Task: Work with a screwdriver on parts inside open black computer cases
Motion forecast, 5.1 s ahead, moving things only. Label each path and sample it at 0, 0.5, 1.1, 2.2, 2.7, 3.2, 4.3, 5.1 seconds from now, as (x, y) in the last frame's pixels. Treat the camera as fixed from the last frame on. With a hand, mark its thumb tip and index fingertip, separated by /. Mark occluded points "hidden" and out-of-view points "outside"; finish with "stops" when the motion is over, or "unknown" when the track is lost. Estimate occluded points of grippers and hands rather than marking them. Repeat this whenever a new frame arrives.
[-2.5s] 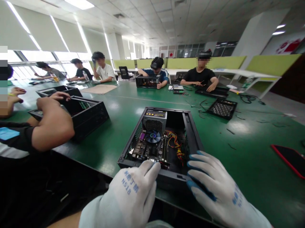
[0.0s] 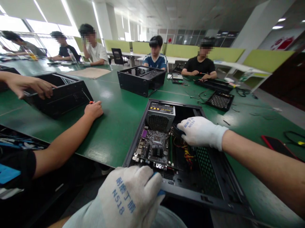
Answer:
round CPU cooler with dark blue fan: (179, 130) (180, 125) (186, 127) (187, 126) (187, 126) (187, 126) (187, 126) (186, 129)
left hand: (159, 190)/(162, 181) (157, 190)/(164, 180) (166, 147)/(169, 140) (157, 142)/(161, 137) (158, 140)/(161, 136) (156, 140)/(159, 136) (157, 144)/(161, 138) (178, 140)/(173, 137)
right hand: (183, 134)/(182, 132) (180, 129)/(183, 127) (180, 127)/(184, 124) stops

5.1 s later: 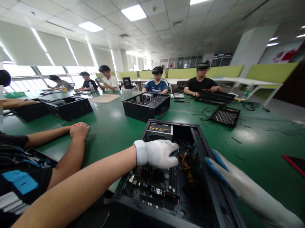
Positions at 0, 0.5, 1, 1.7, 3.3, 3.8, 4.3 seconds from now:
black computer case with blue motherboard: (147, 106) (147, 106) (147, 106) (146, 107) (170, 153) (178, 172) (175, 174)
left hand: (176, 159)/(172, 157) (122, 164)/(117, 166) (145, 175)/(145, 178) (143, 174)/(143, 173) (147, 173)/(143, 165) (158, 224)/(149, 206) (162, 225)/(149, 212)

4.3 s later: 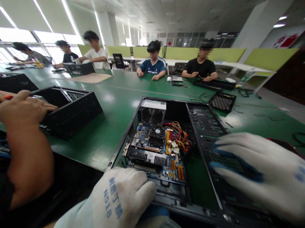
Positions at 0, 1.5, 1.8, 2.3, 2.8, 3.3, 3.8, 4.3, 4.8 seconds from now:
black computer case with blue motherboard: (174, 158) (175, 160) (176, 160) (180, 160) stops
square black CPU cooler: (158, 134) (173, 120) (173, 120) (167, 121) stops
left hand: (164, 211)/(149, 198) (157, 207)/(153, 196) (160, 204)/(151, 195) (161, 154)/(163, 145) (161, 142)/(160, 137) (157, 143)/(161, 135) stops

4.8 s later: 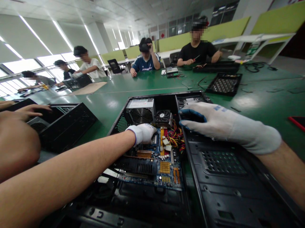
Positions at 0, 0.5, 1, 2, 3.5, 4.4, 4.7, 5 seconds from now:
black computer case with blue motherboard: (167, 163) (167, 163) (167, 163) (167, 163) (131, 151) (61, 126) stops
left hand: (151, 143)/(154, 136) (151, 143)/(154, 136) (150, 143)/(153, 136) (152, 145)/(153, 136) (111, 200)/(104, 193) (110, 162)/(107, 149) (134, 157)/(135, 149) (164, 137)/(164, 135)
right hand: (183, 124)/(179, 115) (183, 124)/(179, 115) (183, 125)/(180, 118) (183, 125)/(179, 117) (184, 125)/(183, 121) (125, 121)/(127, 119) (149, 131)/(152, 127) (175, 130)/(173, 128)

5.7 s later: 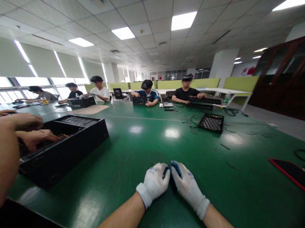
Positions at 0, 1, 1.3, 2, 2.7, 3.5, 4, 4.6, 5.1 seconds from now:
black computer case with green motherboard: (140, 101) (140, 101) (140, 101) (140, 101) (140, 101) (140, 101) (146, 121) (147, 134) (138, 165)
left hand: (168, 171)/(168, 168) (169, 173)/(168, 171) (169, 173)/(168, 170) (169, 173)/(168, 171) (169, 174)/(168, 171) (150, 144)/(152, 138) (146, 127)/(143, 121) (148, 143)/(143, 137) (146, 205)/(144, 179)
right hand: (173, 173)/(169, 166) (172, 170)/(171, 163) (172, 172)/(170, 166) (172, 172)/(170, 165) (172, 170)/(171, 164) (173, 167)/(172, 162) (172, 167)/(172, 162) (178, 167)/(174, 160) (171, 182)/(172, 182)

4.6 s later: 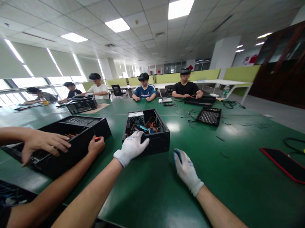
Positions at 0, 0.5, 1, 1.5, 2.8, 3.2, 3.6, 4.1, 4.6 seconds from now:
black computer case with green motherboard: (146, 131) (139, 158) (142, 185) (143, 189) (151, 187) (155, 190) stops
round CPU cooler with turquoise fan: (142, 128) (142, 128) (142, 128) (147, 169) (164, 148) stops
left hand: (148, 139)/(143, 133) (147, 190)/(145, 170) outside outside outside outside/(141, 220) (150, 177)/(153, 169) (146, 176)/(153, 165) (148, 175)/(149, 166)
right hand: (176, 159)/(172, 153) (168, 171)/(169, 171) outside (147, 187)/(156, 176) (160, 156)/(165, 150) (162, 152)/(169, 151) (162, 152)/(169, 152) (162, 152)/(168, 152) (162, 153)/(167, 151)

